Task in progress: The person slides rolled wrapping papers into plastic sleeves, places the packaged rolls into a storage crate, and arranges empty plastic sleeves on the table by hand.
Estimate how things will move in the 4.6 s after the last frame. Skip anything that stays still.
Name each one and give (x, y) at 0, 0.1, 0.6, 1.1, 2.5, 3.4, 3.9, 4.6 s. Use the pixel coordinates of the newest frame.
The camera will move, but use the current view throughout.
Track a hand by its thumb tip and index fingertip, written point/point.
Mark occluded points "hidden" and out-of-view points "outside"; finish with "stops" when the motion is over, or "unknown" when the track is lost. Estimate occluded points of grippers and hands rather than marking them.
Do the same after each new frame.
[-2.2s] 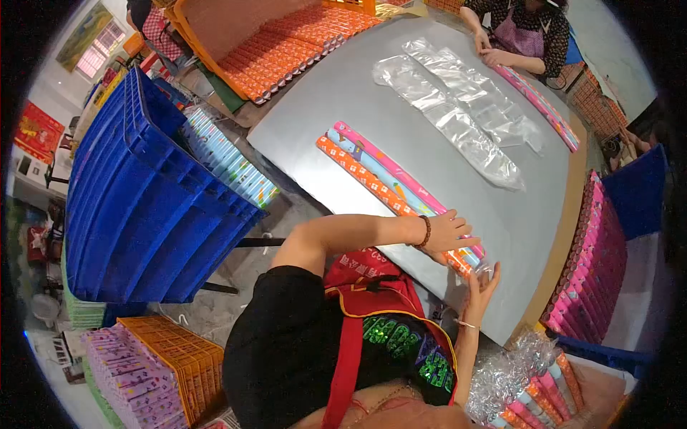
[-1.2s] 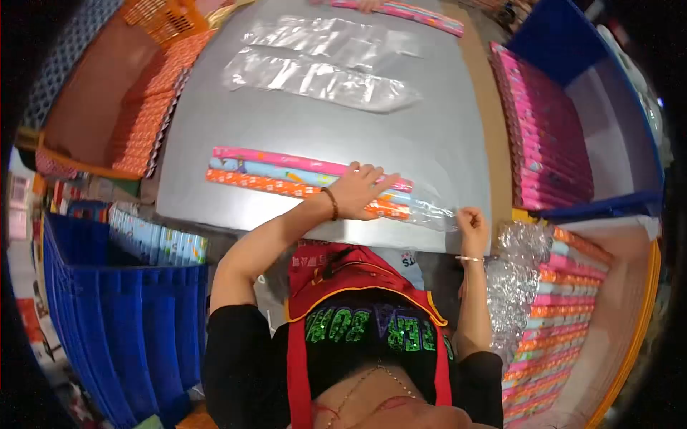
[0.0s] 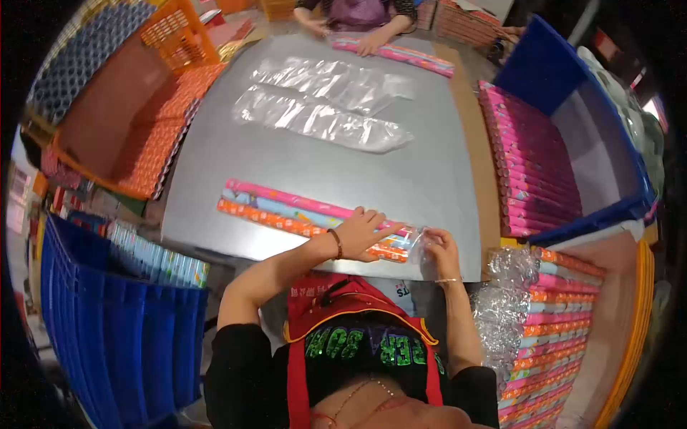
bundle of three wrapping paper rolls (pink, blue, orange): (313, 218) (314, 219) (315, 220) (324, 222) (328, 222) (327, 222) (321, 219) (337, 223)
clear plastic sleeve: (331, 222) (331, 224) (338, 226) (344, 229) (340, 227) (340, 227) (333, 224) (345, 227)
left hand: (378, 258)/(401, 225) (382, 258)/(404, 226) (386, 262)/(407, 235) (385, 265)/(412, 238) (387, 257)/(400, 246) (392, 261)/(403, 248) (388, 262)/(398, 252) (393, 263)/(403, 252)
right hand: (427, 242)/(429, 230) (429, 249)/(437, 232) (440, 281)/(471, 253) (473, 263)/(455, 274) (442, 246)/(439, 245) (434, 253)/(445, 241) (433, 245)/(432, 258) (429, 255)/(427, 262)

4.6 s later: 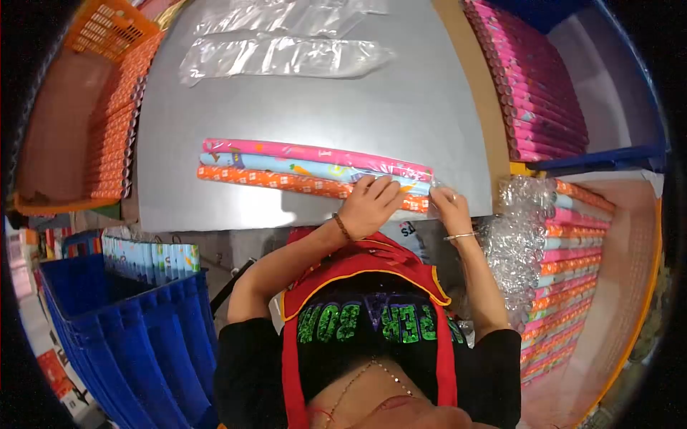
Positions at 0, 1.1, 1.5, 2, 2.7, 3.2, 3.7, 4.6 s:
right hand: (432, 190)/(430, 198) (424, 195)/(431, 201) (423, 187)/(435, 197) (442, 176)/(440, 189) (438, 180)/(437, 179) (435, 172)/(431, 177) (441, 173)/(440, 178) (436, 171)/(439, 176)

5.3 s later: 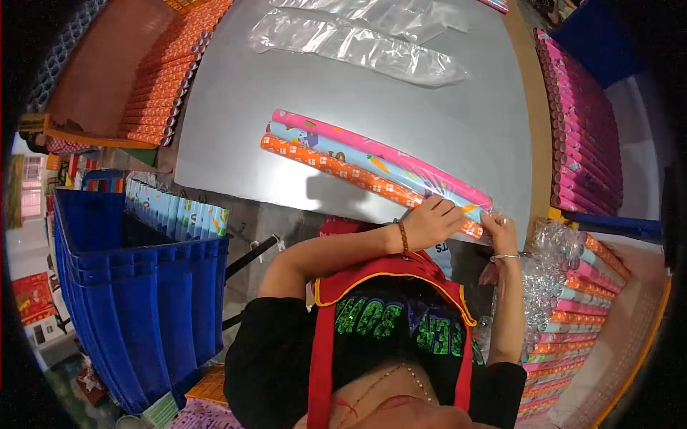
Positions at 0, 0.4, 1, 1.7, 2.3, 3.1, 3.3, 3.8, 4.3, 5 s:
right hand: (482, 214)/(484, 223) (482, 212)/(485, 226) (485, 217)/(488, 221) (479, 228)/(482, 239) (479, 228)/(482, 237) (494, 210)/(490, 210) (494, 208)/(490, 209) (493, 203)/(490, 207) (493, 210)/(492, 219) (486, 214)/(489, 225)

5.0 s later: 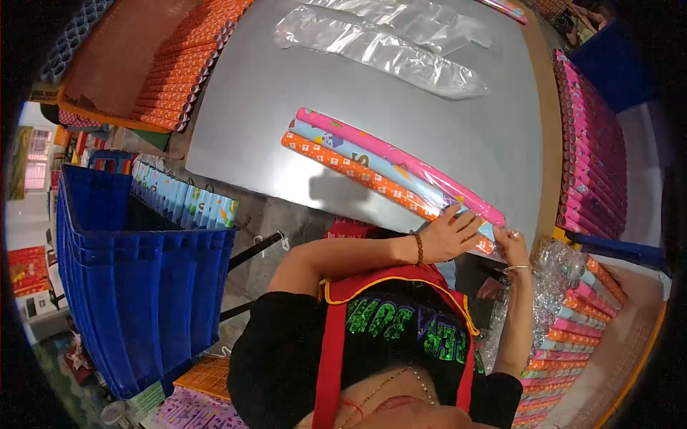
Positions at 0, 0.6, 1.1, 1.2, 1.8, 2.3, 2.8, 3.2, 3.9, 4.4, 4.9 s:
bundle of three wrapping paper rolls (pink, blue, orange): (398, 172) (391, 173) (390, 171) (395, 170) (409, 173) (415, 187) (423, 206) (429, 229) (533, 358) (588, 378) (603, 359)
clear plastic sleeve: (407, 177) (401, 179) (400, 176) (405, 175) (436, 187) (429, 197) (430, 211) (436, 236) (519, 357) (580, 369) (595, 349)
left hand: (466, 244)/(475, 233) (466, 244)/(474, 232) (462, 236)/(469, 227) (462, 235)/(472, 226) (446, 228)/(484, 187) (452, 237)/(485, 200) (440, 267)/(467, 253) (445, 257)/(455, 254) (499, 375)/(495, 378) (575, 329)/(584, 321) (573, 331)/(591, 320)
right hand: (495, 228)/(496, 240) (498, 231)/(496, 240) (492, 237)/(490, 234) (494, 238)/(490, 236) (524, 251)/(534, 237) (491, 239)/(503, 215) (484, 266)/(504, 245) (476, 301)/(499, 279) (456, 399)/(462, 384) (526, 343)/(550, 356) (553, 310)/(570, 322)

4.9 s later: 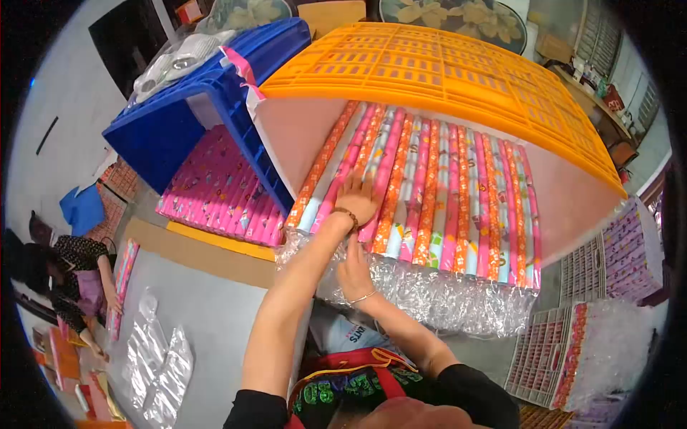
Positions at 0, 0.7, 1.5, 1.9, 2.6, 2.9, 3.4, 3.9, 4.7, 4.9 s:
bundle of three wrapping paper rolls (pink, blue, orange): (375, 172) (361, 170) (353, 177) (346, 175) (311, 206) stops
clear plastic sleeve: (369, 188) (361, 186) (350, 192) (345, 191) (306, 229) stops
left hand: (379, 197)/(366, 171) (387, 190)/(371, 163) (338, 188)/(325, 165) (309, 224)/(295, 203) (176, 371)/(169, 333) outside/(175, 405) outside outside (180, 357)/(180, 360) (168, 364)/(169, 363)
right hand: (342, 265)/(356, 229) (388, 251)/(387, 232) (371, 140)/(370, 134) (370, 140)/(368, 132) (383, 115)/(376, 106) (367, 137)/(362, 127) (245, 298)/(233, 301) (226, 365)/(221, 364) (191, 349)/(172, 329) (194, 347)/(174, 335)

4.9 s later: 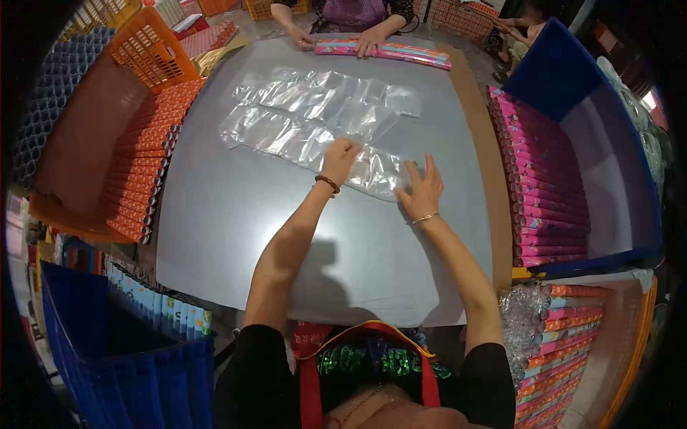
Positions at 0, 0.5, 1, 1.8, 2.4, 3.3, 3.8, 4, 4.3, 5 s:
clear plastic sleeve: (317, 148) (326, 192) (303, 183) (302, 217) (292, 223) (304, 227) (320, 234) (323, 232) (325, 230) (312, 206)
left hand: (356, 149)/(355, 149) (387, 218)/(385, 215) (341, 198)/(330, 173) (392, 260)/(381, 247) (376, 243)/(374, 238) (391, 244)/(393, 223) (332, 227)/(318, 201) (337, 227)/(323, 200) (340, 228)/(328, 200) (320, 201)/(307, 176)
right hand: (402, 190)/(412, 163) (403, 212)/(405, 203) (401, 217)/(409, 209) (383, 247)/(389, 258) (394, 254)/(406, 264) (384, 269)/(397, 261) (419, 270)/(439, 274) (420, 267)/(428, 270) (423, 241)/(429, 243) (409, 241)/(423, 211)

